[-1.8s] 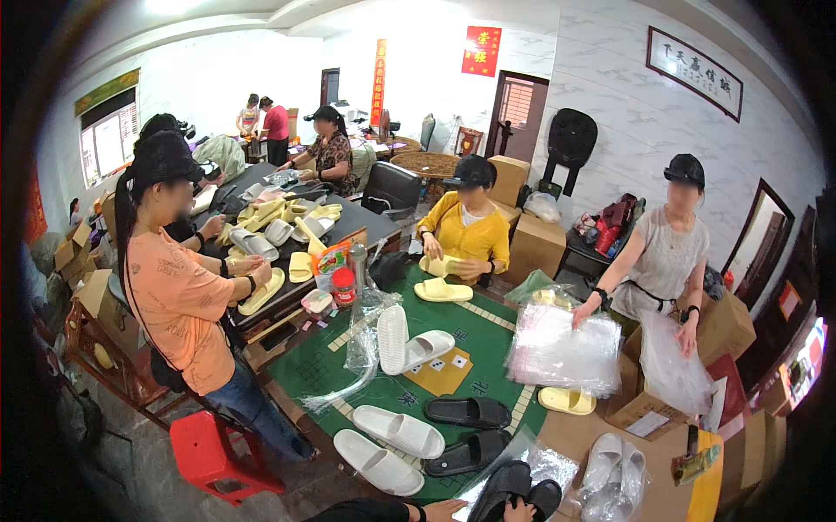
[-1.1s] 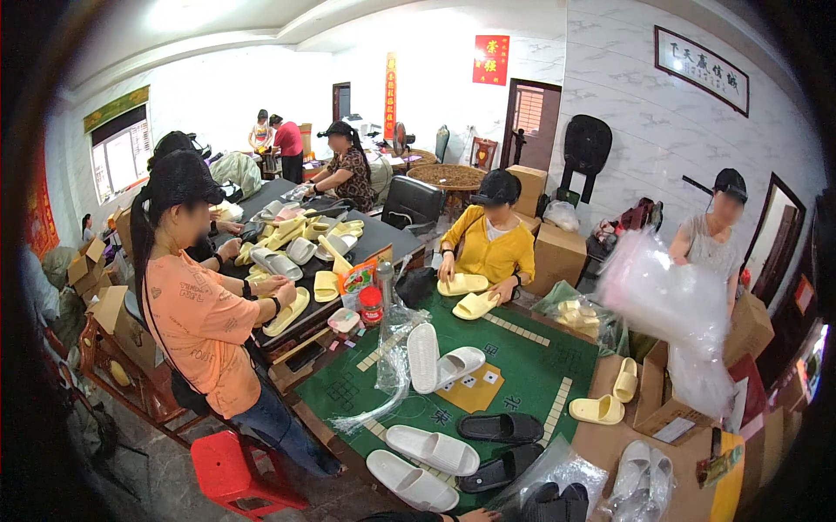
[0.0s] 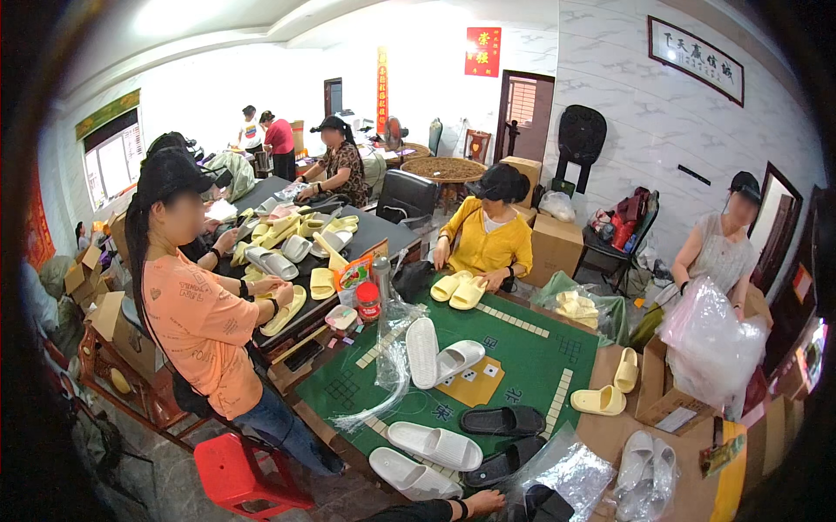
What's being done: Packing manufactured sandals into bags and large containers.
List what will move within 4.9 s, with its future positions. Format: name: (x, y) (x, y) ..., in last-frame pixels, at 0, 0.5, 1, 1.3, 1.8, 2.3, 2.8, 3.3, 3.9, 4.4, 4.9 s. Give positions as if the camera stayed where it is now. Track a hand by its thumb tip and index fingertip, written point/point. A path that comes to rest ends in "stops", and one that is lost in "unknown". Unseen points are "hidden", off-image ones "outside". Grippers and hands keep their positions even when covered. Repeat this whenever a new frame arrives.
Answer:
black sandal pair with clear bag: (546, 505) (540, 509) (524, 514) (522, 515) (531, 519) (575, 505) (566, 500) (553, 496) (556, 488) (561, 479) (535, 449)
left hand: (486, 513)/(499, 506) (505, 496)/(513, 486) (478, 518)/(497, 509) (495, 507)/(501, 503) (535, 495)/(542, 493) (550, 510)/(565, 498) outside outside (508, 512)/(523, 499) outside/(508, 517) (551, 473)/(557, 466)
right hand: outside outside outside outside outside outside outside (525, 515)/(537, 513) (538, 500)/(552, 497) (548, 491)/(559, 491) (548, 504)/(603, 456)

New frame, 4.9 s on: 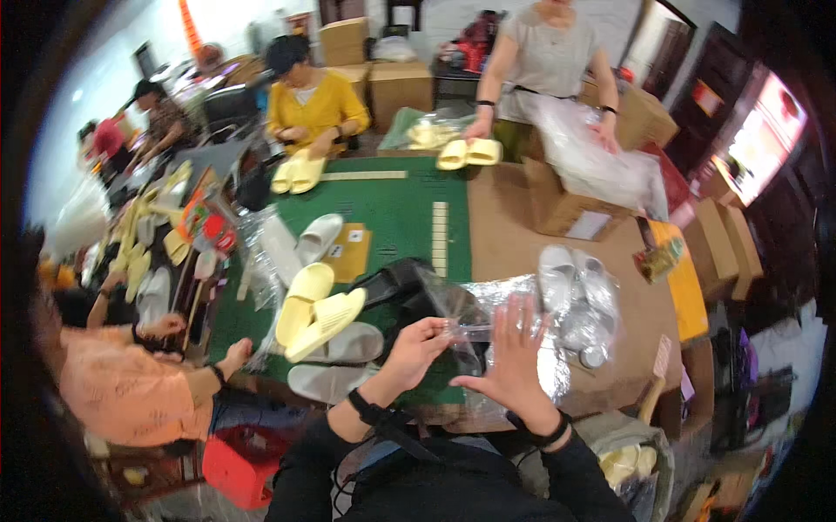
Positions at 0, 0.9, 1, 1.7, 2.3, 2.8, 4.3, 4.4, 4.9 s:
black sandal pair with clear bag: (438, 307) (527, 266) stops
stack of clear plastic bags: hidden (56, 267) (56, 267) (56, 267) (56, 267) (56, 267) (218, 320) (220, 329) (336, 292)
pair of yellow sandals: (316, 313) (316, 313) (316, 313) (316, 313) (316, 313) (336, 313) (353, 302) stops
left hand: (450, 336)/(454, 326) (144, 261)/(132, 257) (138, 260)/(134, 263) (143, 274)/(158, 282) (151, 274)/(154, 274) (343, 329)/(340, 317) (255, 383)/(260, 372) (266, 368)/(269, 354) (363, 365)/(375, 341)
right hand: (462, 376)/(496, 306) (529, 322)/(537, 311) (521, 325)/(530, 315) (376, 353)/(374, 341) (366, 375)/(370, 362) (398, 398)/(405, 385) (264, 379)/(243, 334) (295, 386)/(271, 357) (381, 387)/(376, 358)

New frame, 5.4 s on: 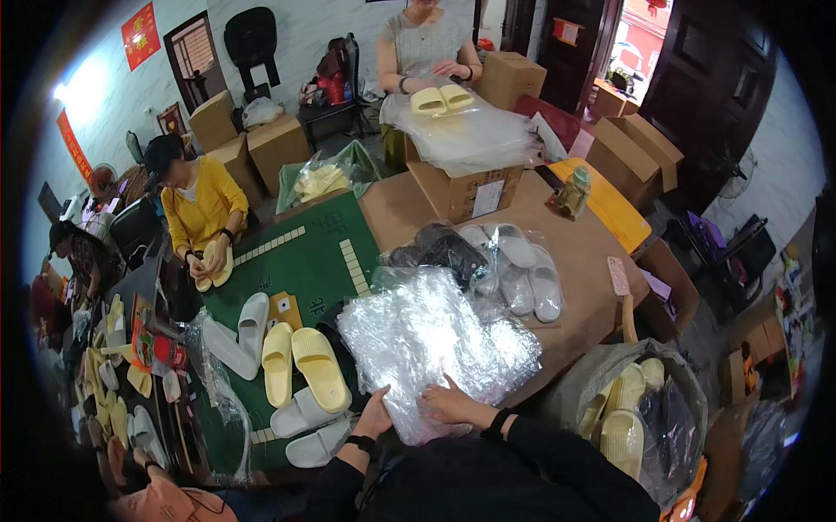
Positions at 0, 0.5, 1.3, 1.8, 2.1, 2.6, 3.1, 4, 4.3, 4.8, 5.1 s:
black sandal pair with clear bag: (440, 256) (440, 256) (440, 256) (440, 256) (445, 243) (493, 261) (495, 303) (586, 222) (559, 237) (580, 246) (641, 286)
bagged pair of white sandals: (520, 269) (520, 269) (520, 269) (520, 269) (529, 265) (532, 246) (527, 266) (620, 156) (591, 157) (633, 149) (715, 189)
stack of clear plastic bags: (421, 350) (423, 347) (424, 346) (421, 353) (421, 345) (423, 343) (440, 320) (463, 340) (472, 340) stops
pair of yellow sandals: (303, 365) (303, 365) (303, 365) (303, 365) (303, 365) (303, 365) (303, 365) (303, 365) (303, 365) (298, 365) (313, 304)
left hand: (389, 386)/(402, 384) (364, 398)/(378, 391) (361, 381)/(377, 378) (388, 403)/(383, 394) (385, 391)/(381, 384) (374, 383)/(373, 378) (409, 349)/(408, 343) (442, 373)/(443, 373) (409, 378)/(382, 376) (278, 371)/(275, 372) (285, 304)/(284, 294)
right hand: (428, 410)/(423, 398) (451, 395)/(439, 380) (440, 398)/(418, 371) (479, 282)/(497, 271) (503, 239)/(504, 240) (560, 250)/(567, 241) (549, 304)/(546, 307) (671, 226)/(666, 210) (650, 235)/(650, 211) (690, 262)/(682, 221) (738, 303)/(735, 284)

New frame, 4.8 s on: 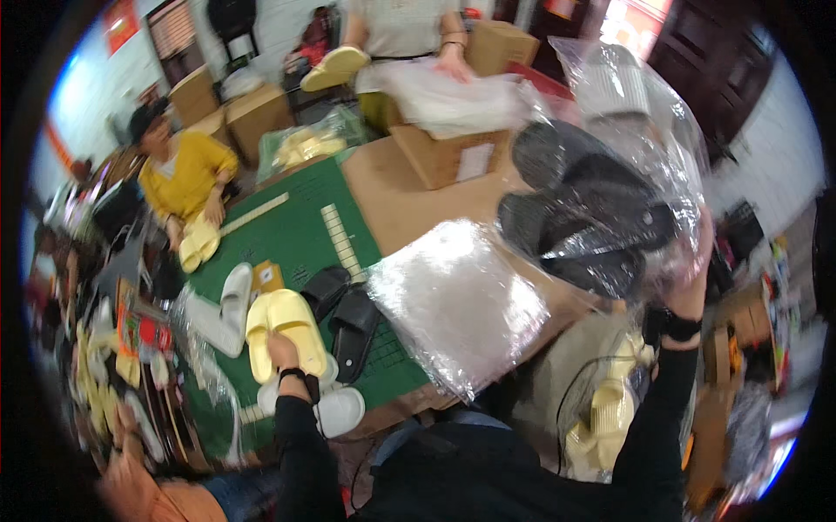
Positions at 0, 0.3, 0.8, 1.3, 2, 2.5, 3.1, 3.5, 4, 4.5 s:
black sandal pair with clear bag: (584, 209) (648, 257) (709, 484) (731, 481) (611, 416) (603, 410) (597, 403) stops
bagged pair of white sandals: (637, 117) (719, 166) (793, 362) (793, 394) (666, 385) (661, 389) (663, 385) (666, 395) (662, 397) (659, 406)
pair of yellow sandals: (285, 334) (298, 266) (431, 249) (470, 265) stops
left hand: (265, 341)/(262, 343) (269, 269)/(268, 259) (417, 301)/(419, 272) (555, 372)/(544, 342) (571, 370)/(557, 374) (577, 373)/(560, 380) (573, 382)/(567, 354) (637, 436)/(661, 408) (636, 463)/(670, 421) (621, 457)/(661, 427)
right hand: (696, 236)/(686, 194) (741, 283)/(738, 264) (739, 481)/(761, 462) unknown

